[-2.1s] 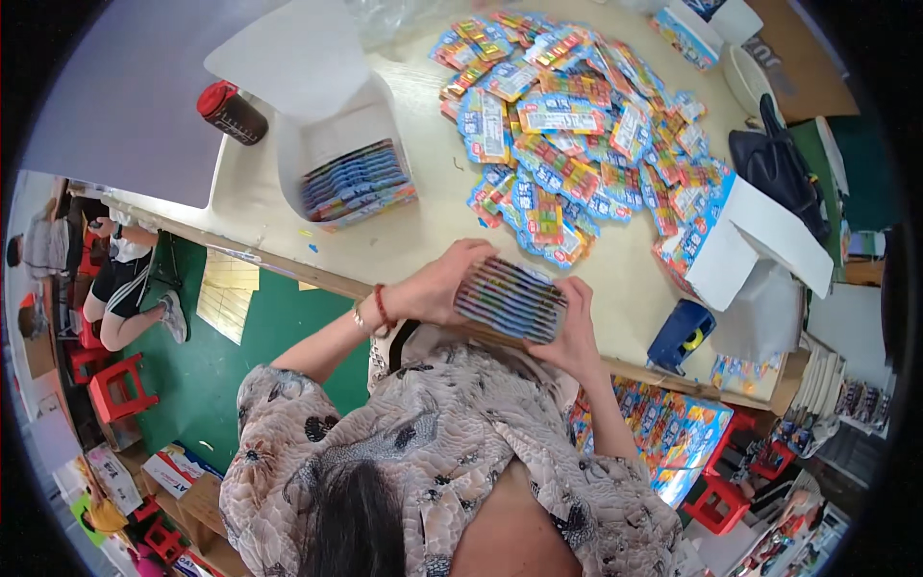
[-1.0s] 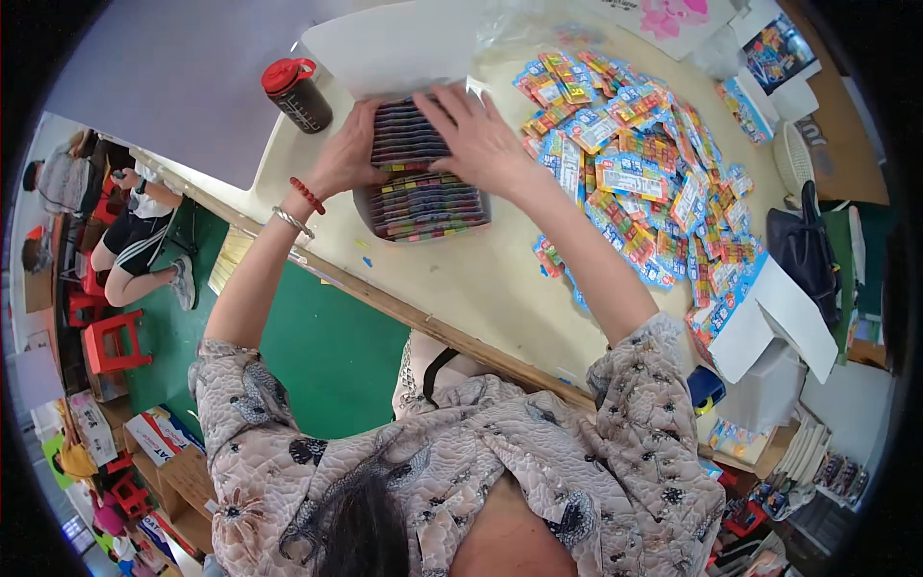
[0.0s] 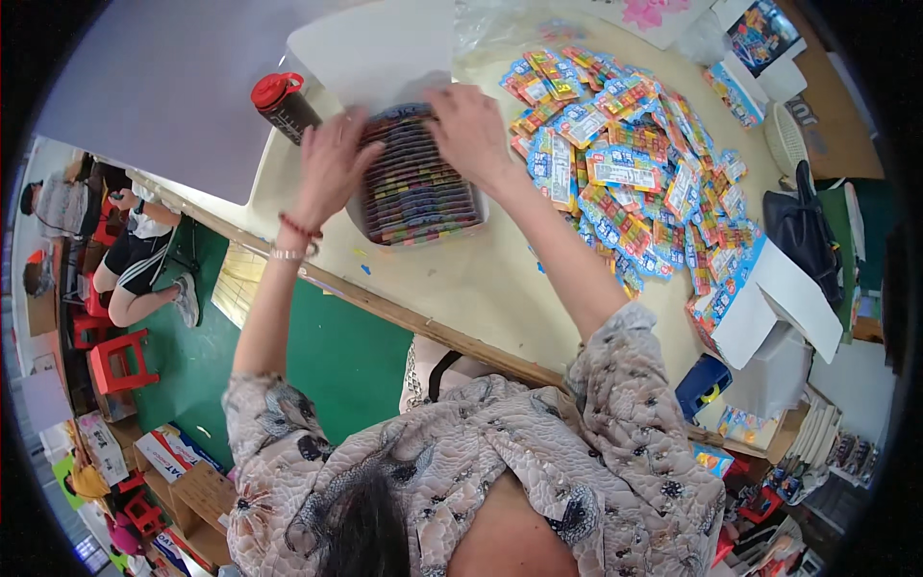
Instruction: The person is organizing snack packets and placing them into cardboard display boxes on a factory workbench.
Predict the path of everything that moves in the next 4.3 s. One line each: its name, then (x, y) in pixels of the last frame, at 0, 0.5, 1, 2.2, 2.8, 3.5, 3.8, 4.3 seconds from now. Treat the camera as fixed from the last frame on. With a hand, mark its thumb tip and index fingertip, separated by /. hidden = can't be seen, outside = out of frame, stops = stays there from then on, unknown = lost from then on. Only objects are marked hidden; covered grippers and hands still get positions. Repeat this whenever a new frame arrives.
thick stack of snack packets: (404, 141) (477, 180) (484, 186) (505, 187) (489, 181) (487, 184) (481, 161) (483, 159)
blue cardboard display box: (415, 173) (460, 213) (469, 218) (487, 221) (472, 212) (471, 216) (479, 195) (478, 194)
left hand: (377, 150)/(352, 108) (402, 199)/(413, 165) (399, 216)/(386, 185) (417, 235)/(436, 207) (496, 298)/(501, 266) (486, 307)/(490, 273) (454, 197)/(446, 162) (523, 239)/(520, 192)
right hand: (437, 128)/(442, 94) (534, 194)/(544, 176) (494, 152)/(488, 145) (462, 137)/(466, 132) (527, 247)/(532, 246) (515, 208)/(555, 177) (530, 141)/(533, 143) (545, 148)/(534, 134)

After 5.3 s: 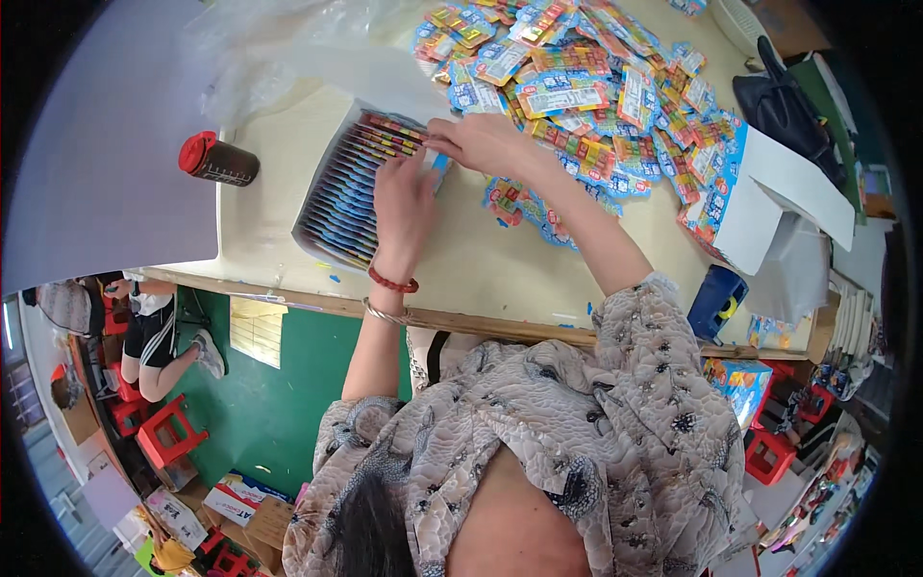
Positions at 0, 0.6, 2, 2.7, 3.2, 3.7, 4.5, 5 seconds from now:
blue cardboard display box: (368, 188) (376, 185) (382, 183) (379, 192) (387, 182) (386, 174) (378, 189) (384, 200)
left hand: (429, 168)/(424, 150) (446, 163)/(443, 160) (403, 250)/(404, 215) (320, 192)/(282, 175) (334, 161)/(313, 137) (337, 156)/(331, 121) (356, 261)/(333, 210) (362, 273)/(348, 246)
right hand: (431, 143)/(443, 140) (455, 149)/(451, 145) (483, 150)/(460, 146) (418, 151)/(436, 99) (408, 112)/(407, 90) (415, 101)/(401, 94) (446, 238)/(430, 165) (467, 231)/(438, 209)

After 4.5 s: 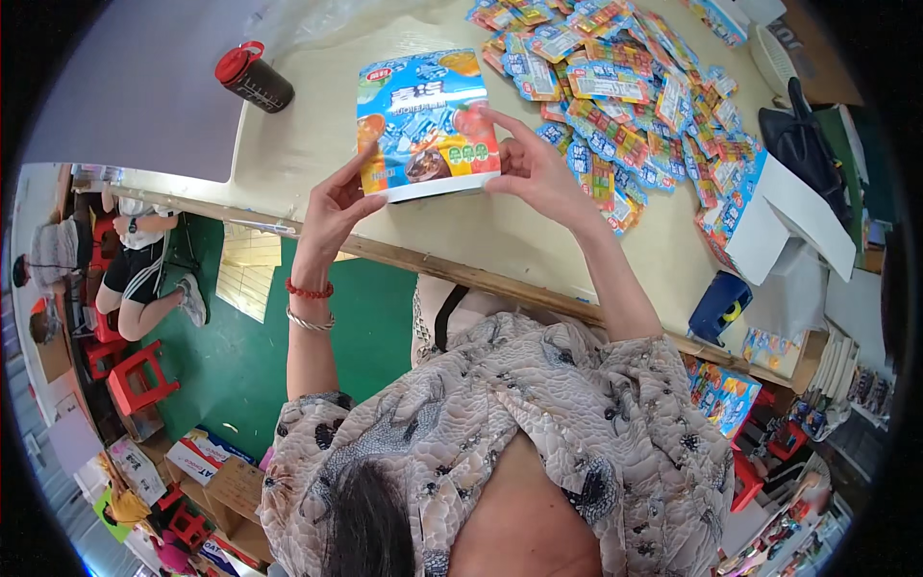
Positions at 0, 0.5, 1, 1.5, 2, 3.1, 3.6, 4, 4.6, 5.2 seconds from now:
blue cardboard display box: (425, 127) (429, 140) (439, 144) (440, 143) (440, 139) (434, 133) (434, 134) (445, 125) stops
strip of clear tape: hidden hidden hidden hidden hidden (710, 342) (686, 341) (632, 294) (478, 186) (480, 192)
left hand: (387, 196)/(371, 142) (388, 212)/(383, 178) (406, 230)/(405, 199) (446, 232)/(458, 196) (445, 226)/(462, 207) (453, 193)/(458, 167) (452, 191)/(455, 163) (464, 195)/(473, 165) (473, 198)/(467, 155) (464, 202)/(482, 174)
right hand: (486, 187)/(482, 115) (506, 186)/(484, 157) (521, 197)/(501, 182) (513, 207)/(500, 189) (494, 219)/(490, 203) (723, 341)/(715, 339) (686, 334)/(682, 336) (545, 214)/(536, 226) (484, 180)/(481, 193) (487, 192)/(479, 202)

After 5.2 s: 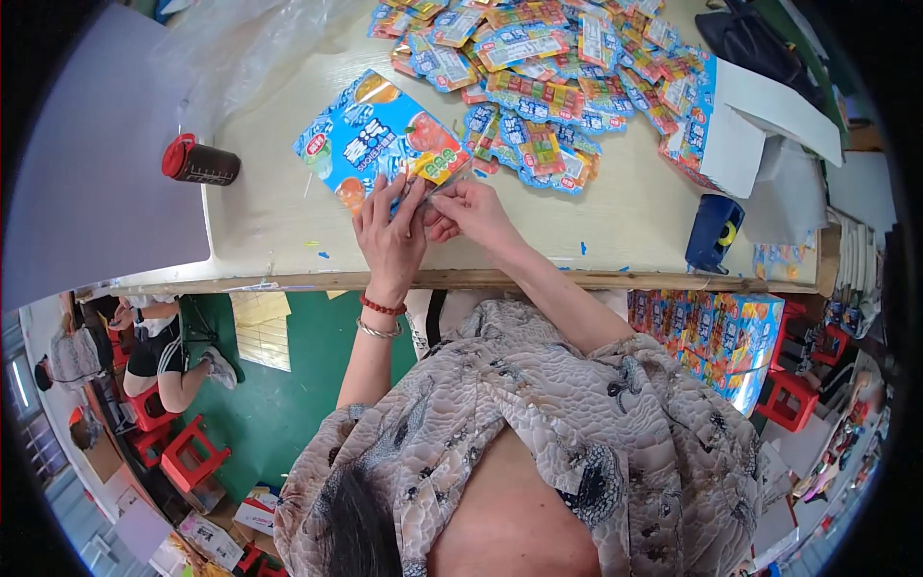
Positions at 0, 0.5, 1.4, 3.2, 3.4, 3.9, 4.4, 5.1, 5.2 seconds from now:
blue cardboard display box: (381, 149) (382, 154) (398, 169) (768, 335) stops
blue cardboard display box: hidden hidden hidden hidden hidden (711, 130) (693, 67) (500, 98) (500, 121)
left hand: (418, 210)/(424, 180) (417, 195)/(411, 180) (360, 233)/(338, 192) (650, 392)/(691, 355) (640, 357)/(676, 327) (580, 291)/(592, 261) (565, 179)/(563, 142) (447, 43)/(432, 56) (449, 55)/(434, 65)
right hand: (436, 193)/(433, 205) (434, 204)/(425, 206) (452, 189)/(448, 175) (761, 368)/(760, 368) (790, 362)/(798, 374) (697, 80)/(708, 84) (680, 38)/(689, 40) (532, 86)/(542, 59) (530, 101)/(546, 85)

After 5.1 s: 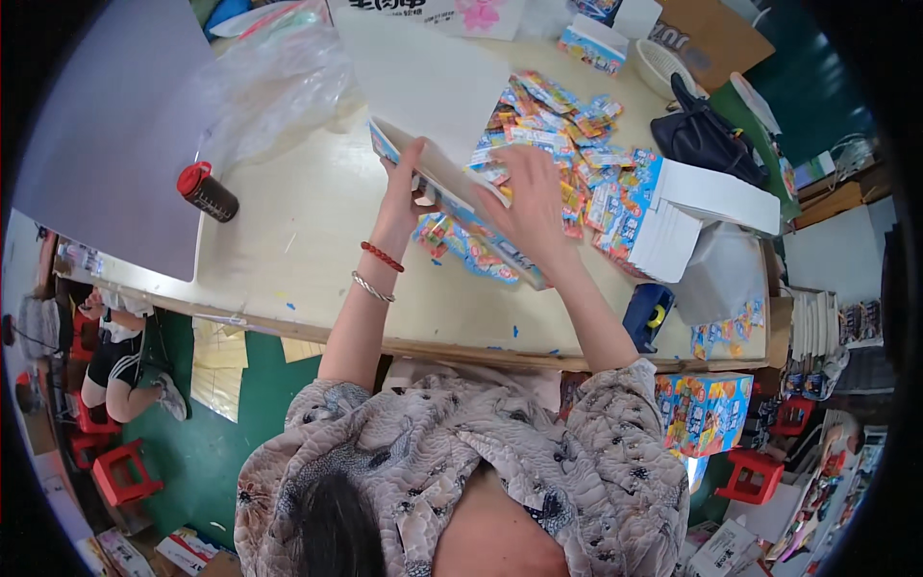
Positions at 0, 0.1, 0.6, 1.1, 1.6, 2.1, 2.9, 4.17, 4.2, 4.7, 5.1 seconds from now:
blue cardboard display box: (454, 195) (454, 214) (406, 261) (375, 267) (365, 265) (352, 263) (332, 229) (344, 223) (344, 223) (348, 225) (325, 225)
clear plastic tray insert: (718, 274) (718, 274) (718, 274) (718, 274) (718, 274) (718, 274) (720, 279) (338, 204) (345, 212) (351, 226) (325, 228)
left hand: (422, 143)/(412, 152) (422, 154)/(412, 160) (332, 254)/(351, 233) (350, 277)/(349, 264) (366, 292)/(352, 267) (376, 314)/(364, 304) (350, 273)/(351, 215) (262, 238)/(249, 215) (274, 238)/(251, 215) (371, 260)/(373, 252) (333, 249)/(334, 236)
right hand: (477, 186)/(488, 164) (479, 199)/(494, 187) (471, 201)/(482, 201) (421, 219)/(420, 212) (382, 252)/(376, 245) (352, 240)/(340, 233) (719, 262)/(746, 252) (337, 168)/(339, 168) (341, 174)/(344, 173) (359, 197)/(344, 175) (548, 216)/(565, 188)

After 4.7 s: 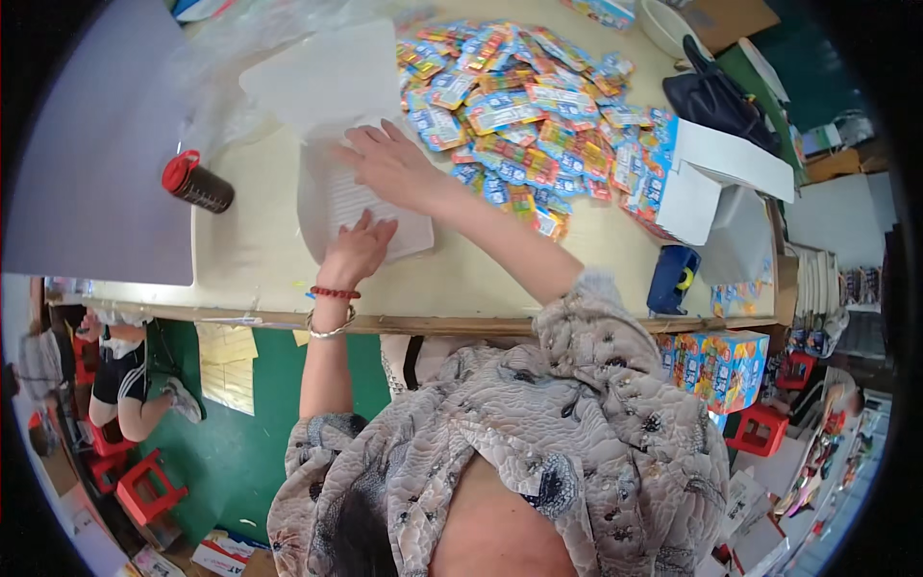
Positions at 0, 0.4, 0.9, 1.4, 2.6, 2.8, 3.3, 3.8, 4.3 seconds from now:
blue cardboard display box: (363, 198) (339, 201) (340, 212) stops
clear plastic tray insert: (366, 199) (341, 204) (346, 214) stops
small stack of snack packets: hidden (572, 148) (549, 135) (505, 172) (475, 274) (466, 289) (475, 290) (513, 269) (511, 277)
colorful snack packet: hidden hidden hidden hidden (563, 212) (563, 212) (563, 212) (563, 212) (544, 225)
left hand: (390, 233)/(389, 223) (350, 226)/(348, 211) (512, 203)/(465, 175) (494, 204)/(459, 178) (453, 311)/(466, 280) (437, 320)/(462, 287) (449, 288)/(457, 254) (486, 286)/(492, 250) (484, 298)/(503, 240)
right hand: (372, 166)/(354, 144) (573, 176)/(589, 147) (554, 162)/(561, 146) (526, 187)/(543, 169) (461, 233)/(473, 195) (451, 265)/(463, 206) (495, 291)/(468, 257) (597, 207)/(583, 190) (525, 233)/(537, 210)

